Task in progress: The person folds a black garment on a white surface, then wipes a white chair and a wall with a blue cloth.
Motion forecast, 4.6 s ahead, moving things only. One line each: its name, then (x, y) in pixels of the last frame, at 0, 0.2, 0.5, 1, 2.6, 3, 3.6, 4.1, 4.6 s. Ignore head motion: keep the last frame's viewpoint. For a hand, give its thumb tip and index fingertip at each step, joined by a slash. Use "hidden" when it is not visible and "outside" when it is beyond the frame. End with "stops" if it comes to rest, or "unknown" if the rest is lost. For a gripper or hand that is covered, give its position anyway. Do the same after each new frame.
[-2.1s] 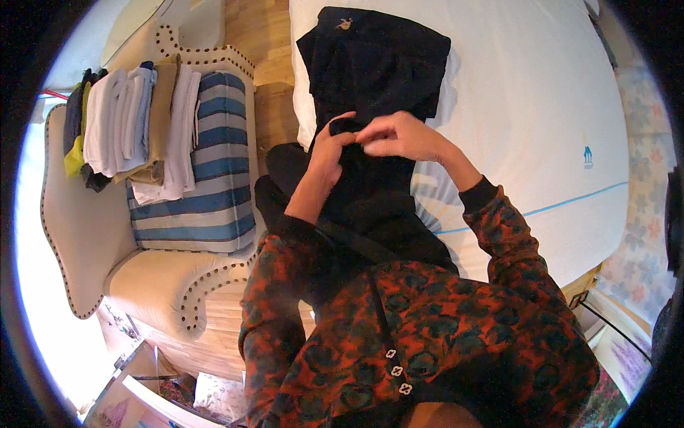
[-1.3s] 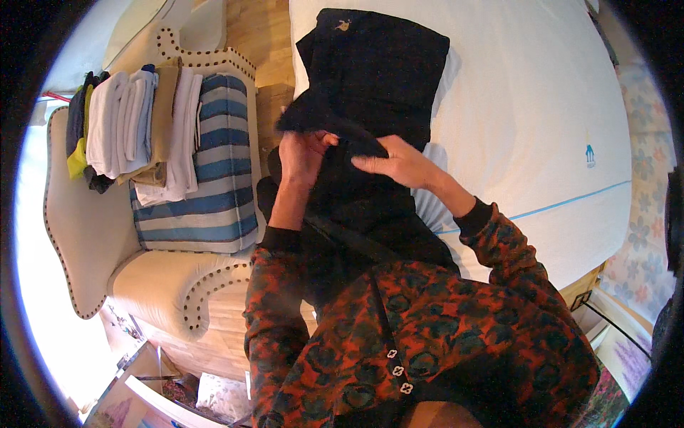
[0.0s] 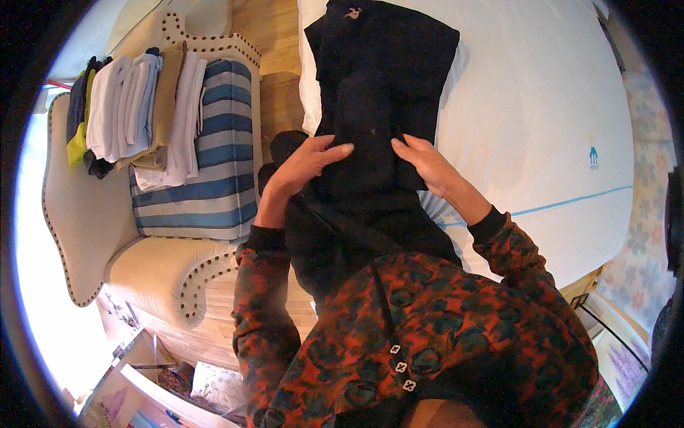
black trousers: (376, 91) (378, 94) (376, 97) (377, 99) (379, 83) (388, 66) (384, 68) stops
left hand: (346, 155)/(347, 157) (334, 153)/(336, 148) (329, 165)/(318, 137) (370, 151)/(374, 119) (317, 171)/(338, 142) (348, 62)/(334, 59) (354, 57)/(339, 46) (361, 49)/(356, 55) (362, 60)/(351, 46)
right hand: (389, 145)/(382, 142) (407, 153)/(405, 139) (408, 173)/(414, 131) (417, 190)/(403, 166) (394, 140)/(383, 130) (404, 39)/(406, 33) (401, 59)/(401, 46) (403, 57)/(412, 54) (404, 64)/(417, 51)

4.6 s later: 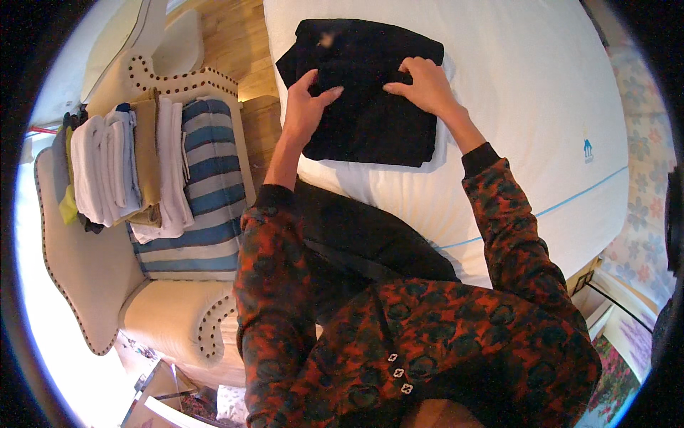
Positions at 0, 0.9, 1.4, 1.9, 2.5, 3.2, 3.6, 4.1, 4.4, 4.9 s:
black trousers: (366, 93) (363, 76) (364, 77) (361, 77) (360, 76) (362, 77) (365, 76) (361, 73) (362, 73) (368, 90)
left hand: (343, 90)/(330, 73) (336, 58)/(318, 52) (363, 62)/(346, 34) (352, 75)/(334, 47) (380, 93)/(366, 64) (359, 66)/(356, 40) (351, 71)/(339, 43) (355, 116)/(352, 73) (343, 136)/(357, 83) (339, 143)/(360, 105)
right hand: (388, 84)/(400, 68) (368, 73)/(367, 43) (372, 63)/(380, 34) (370, 68)/(377, 39) (371, 68)/(377, 40) (369, 85)/(372, 54) (374, 64)/(386, 35) (384, 138)/(379, 84) (392, 125)/(379, 87) (404, 131)/(392, 109)

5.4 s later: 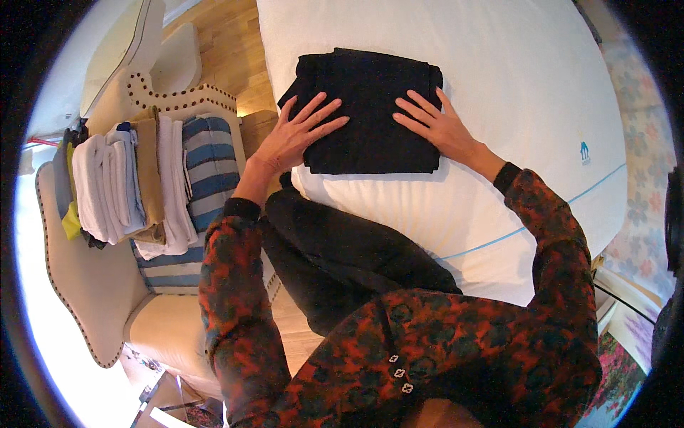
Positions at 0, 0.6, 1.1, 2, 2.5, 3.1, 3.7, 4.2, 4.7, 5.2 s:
black trousers: (368, 111) (368, 115) (366, 114) (324, 118) (327, 125) (357, 105) (354, 108) (344, 112) (164, 210) hidden
left hand: (304, 142)/(347, 118) (309, 137)/(341, 121) (344, 154)/(365, 123) (283, 135)/(306, 121) (285, 147)/(277, 118) (396, 143)/(381, 97) (358, 149)/(360, 121) (355, 163)/(359, 141) (201, 243)/(200, 211) (40, 266)/(27, 244)
right hand: (422, 130)/(398, 116) (430, 125)/(403, 116) (393, 153)/(376, 128) (321, 181)/(323, 141) (368, 127)/(355, 87) (418, 172)/(409, 137) (386, 130)/(375, 116) (410, 152)/(381, 131) (230, 184)/(216, 183) unknown

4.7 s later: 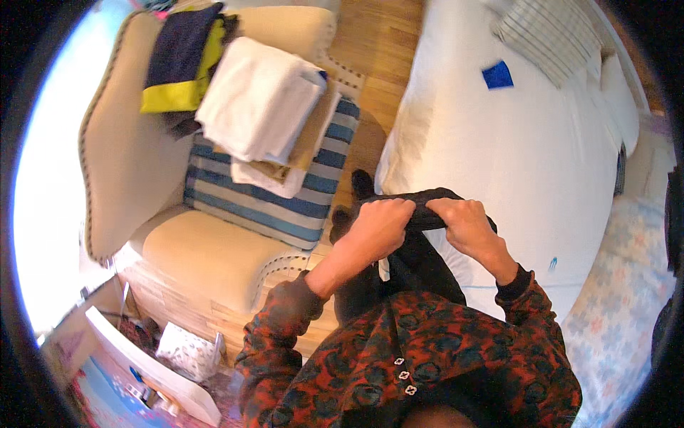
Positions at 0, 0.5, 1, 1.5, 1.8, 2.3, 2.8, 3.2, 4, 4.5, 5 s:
black trousers: (425, 212) (214, 80) (231, 80) (229, 83) (233, 81) (237, 76) stops
blue cloth: (497, 75) (497, 75) (497, 75) (497, 75) (497, 75) (497, 75) (497, 75) (497, 75) (497, 79) outside (290, 19)
left hand: (397, 226)/(407, 209) (207, 148)/(195, 105) (258, 135)/(250, 100) (269, 126)/(242, 98) (270, 109)/(241, 94) (268, 115)/(239, 99) (265, 120)/(236, 101) (282, 93)/(257, 72) (352, 65)/(346, 48) (295, 27)/(293, 32) (304, 43)/(299, 43)
right hand: (445, 215)/(436, 208) (260, 67)/(217, 67) (279, 92)/(257, 90) (281, 93)/(257, 85) (265, 103)/(242, 87) (264, 103)/(243, 87) (264, 106)/(248, 90) (379, 110)/(369, 95) (488, 87)/(488, 87) (321, 30)/(313, 26) (303, 35)/(293, 21)

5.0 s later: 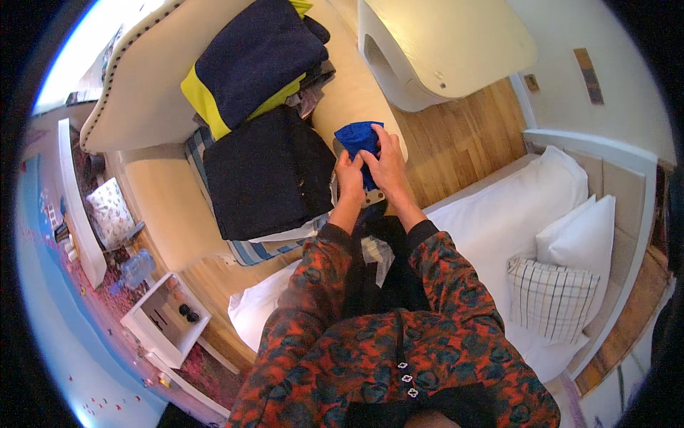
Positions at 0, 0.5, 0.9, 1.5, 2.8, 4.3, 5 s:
blue cloth: (360, 148) (371, 131) (359, 106) (353, 113) (364, 109) (438, 31) (465, 55)
left hand: (361, 153)/(359, 145) (354, 147)/(351, 142) (365, 150)/(330, 145) (351, 143)/(342, 136) (390, 160)/(364, 136) (443, 72)/(432, 42) (461, 99)/(456, 69)
right hand: (364, 152)/(374, 127) (366, 122)/(371, 122) (369, 98)/(370, 73) (355, 93)/(343, 90) (369, 131)/(365, 100) (435, 49)/(438, 29) (457, 74)/(467, 58)

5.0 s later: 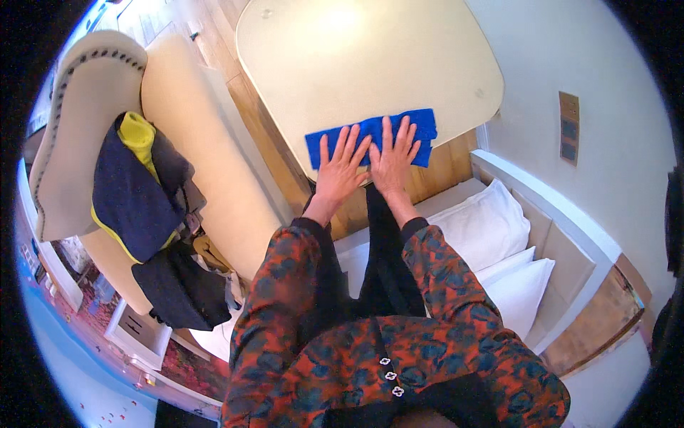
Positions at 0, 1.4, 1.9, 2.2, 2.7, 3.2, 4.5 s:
blue cloth: (372, 139) (446, 94) (427, 74) (440, 47) (427, 53) (426, 57) (406, 3)
left hand: (371, 173)/(369, 135) (443, 127)/(440, 88) (430, 111)/(418, 73) (444, 79)/(436, 43) (433, 91)/(415, 54) (445, 92)/(416, 66) (419, 54)/(369, 35)
right hand: (371, 142)/(388, 117) (441, 100)/(463, 80) (426, 81)/(432, 54) (440, 52)/(448, 30) (429, 62)/(427, 34) (431, 65)/(417, 42) (399, 15)/outside

